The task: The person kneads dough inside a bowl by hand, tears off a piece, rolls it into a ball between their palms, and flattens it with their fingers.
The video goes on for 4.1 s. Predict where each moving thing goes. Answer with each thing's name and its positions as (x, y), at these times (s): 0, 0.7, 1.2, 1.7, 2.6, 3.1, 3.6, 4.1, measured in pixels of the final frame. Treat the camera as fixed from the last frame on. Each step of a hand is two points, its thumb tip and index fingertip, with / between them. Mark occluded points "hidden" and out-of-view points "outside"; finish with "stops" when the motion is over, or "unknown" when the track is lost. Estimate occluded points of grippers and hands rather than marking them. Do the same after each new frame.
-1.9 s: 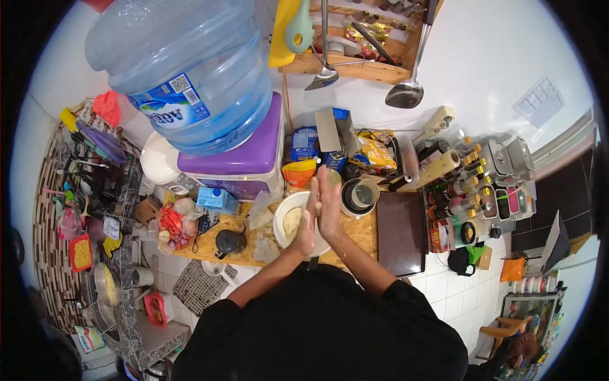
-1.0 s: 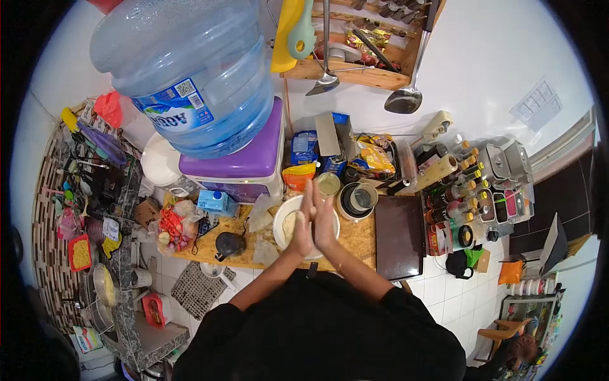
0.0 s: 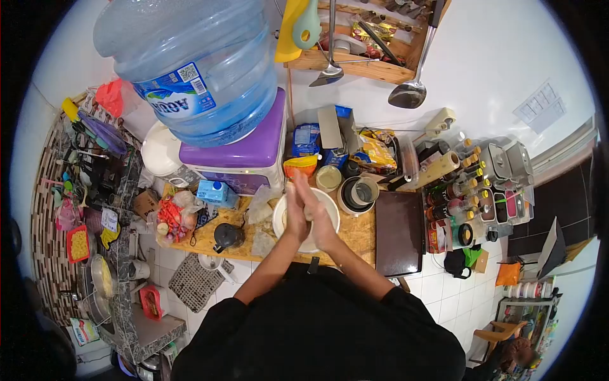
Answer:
left hand: (296, 184)/(299, 173) (278, 185)/(297, 166) (283, 188)/(298, 170) (275, 187)/(296, 165) (285, 194)/(295, 169) (278, 198)/(296, 177) (284, 202)/(300, 181) (288, 198)/(305, 176)
right hand: (326, 197)/(307, 172) (310, 211)/(303, 175) (319, 204)/(306, 173) (318, 208)/(309, 178) (320, 198)/(306, 181) (314, 208)/(310, 186) (307, 201)/(310, 180) (318, 189)/(317, 169)

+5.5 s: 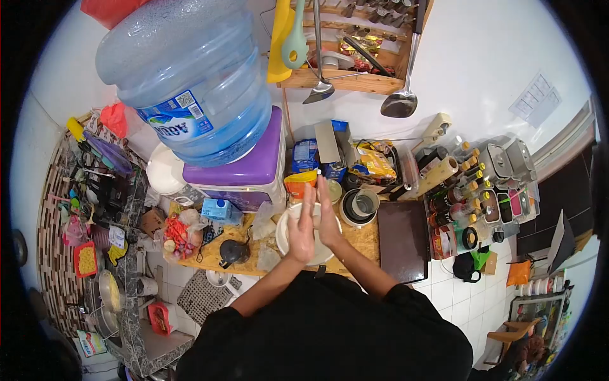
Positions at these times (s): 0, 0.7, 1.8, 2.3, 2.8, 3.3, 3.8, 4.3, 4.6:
small piece of pale dough: (316, 218) (309, 225) (316, 216) (308, 215) (307, 218) (306, 214) (304, 215) (304, 215) (318, 216)
left hand: (286, 205)/(306, 183) (282, 197)/(300, 179) (292, 196)/(308, 180) (283, 191)/(299, 173) (286, 193)/(299, 177) (285, 190)/(296, 171) (282, 188)/(292, 169) (279, 186)/(291, 167) (293, 201)/(310, 181)
right hand: (321, 203)/(318, 178) (317, 212)/(313, 189) (329, 190)/(319, 172) (322, 192)/(313, 172) (315, 201)/(310, 177) (324, 196)/(306, 176) (323, 199)/(307, 179) (330, 193)/(304, 176) (335, 185)/(323, 164)

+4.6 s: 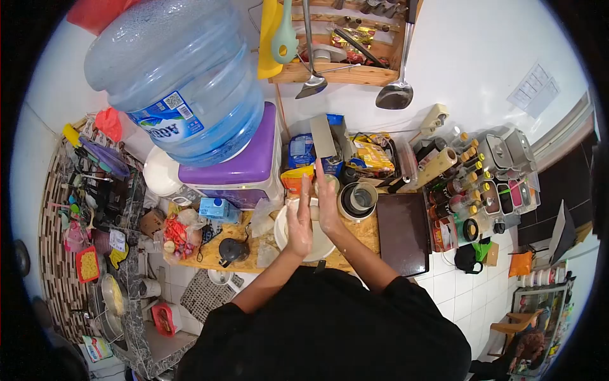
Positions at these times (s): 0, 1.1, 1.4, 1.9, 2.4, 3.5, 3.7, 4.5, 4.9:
small piece of pale dough: (314, 212) (312, 212) (300, 216) (304, 217) (304, 216) (304, 216) (313, 211) stops
left hand: (288, 198)/(305, 177) (282, 196)/(301, 176) (266, 188)/(285, 164) (270, 189)/(289, 164) (272, 189)/(288, 162) (268, 187)/(287, 161) (286, 198)/(300, 175) (271, 183)/(281, 163) (282, 194)/(299, 174)
right hand: (330, 180)/(318, 159) (323, 179)/(313, 161) (307, 199)/(302, 177) (313, 197)/(303, 176) (312, 193)/(304, 172) (299, 200)/(306, 174) (302, 187)/(315, 156) (311, 201)/(294, 177) (328, 184)/(313, 160)

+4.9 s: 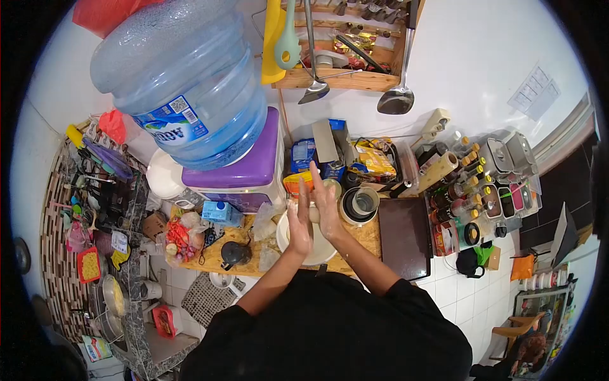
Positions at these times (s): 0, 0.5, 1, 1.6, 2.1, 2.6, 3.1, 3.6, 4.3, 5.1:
left hand: (285, 198)/(302, 178) (289, 201)/(303, 176) (290, 201)/(303, 172) (276, 188)/(296, 167) (269, 193)/(296, 174) (268, 192)/(306, 176) unknown
right hand: (330, 188)/(315, 164) (332, 180)/(317, 159) (329, 175)/(317, 154) (306, 201)/(296, 166) (282, 232)/(274, 186) (276, 240)/(264, 202) (276, 236)/(268, 198) (276, 225)/(269, 186) (267, 247)/(254, 207) (267, 231)/(259, 189)

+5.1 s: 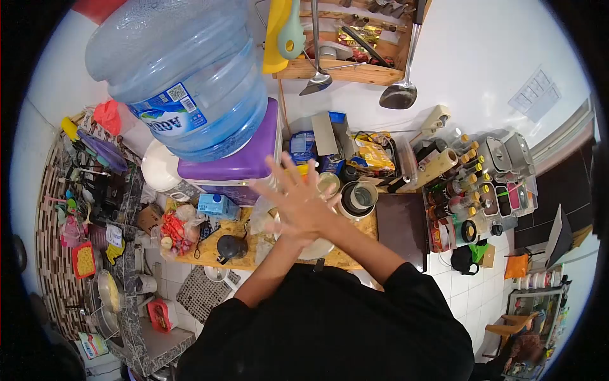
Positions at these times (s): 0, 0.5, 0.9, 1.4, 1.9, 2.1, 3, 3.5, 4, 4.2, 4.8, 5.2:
right hand: (266, 225)/(258, 182) (263, 236)/(252, 193) (261, 233)/(250, 189) (265, 235)/(254, 193) (275, 223)/(267, 186) (265, 215)/(261, 177) (305, 193)/(299, 174) (297, 209)/(308, 176) (305, 204)/(311, 175) (305, 205)/(314, 176) (292, 213)/(310, 182) (304, 207)/(317, 179)

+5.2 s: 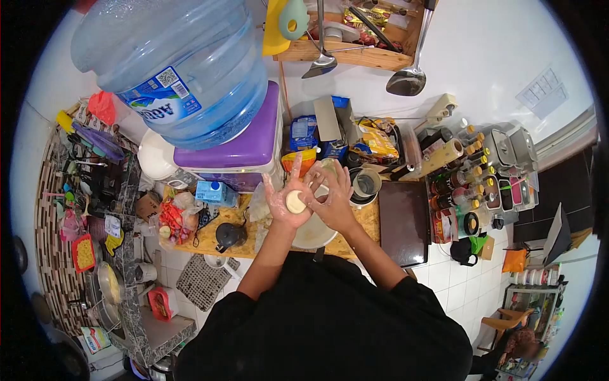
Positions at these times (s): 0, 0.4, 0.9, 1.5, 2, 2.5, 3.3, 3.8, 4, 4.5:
left hand: (262, 172)/(301, 152) (261, 171)/(300, 151) (269, 168)/(308, 152) (261, 169)/(301, 150) (264, 170)/(305, 150) (270, 169)/(311, 152) (264, 170)/(305, 151) (264, 173)/(301, 157) (267, 173)/(303, 160) (273, 175)/(306, 167)
right hand: (305, 195)/(320, 166) (301, 205)/(316, 168) (299, 194)/(317, 159) (297, 202)/(314, 167) (302, 200)/(318, 163) (298, 199)/(312, 162) (307, 194)/(319, 167) (304, 202)/(305, 183) (304, 198)/(309, 181) (308, 203)/(310, 198)

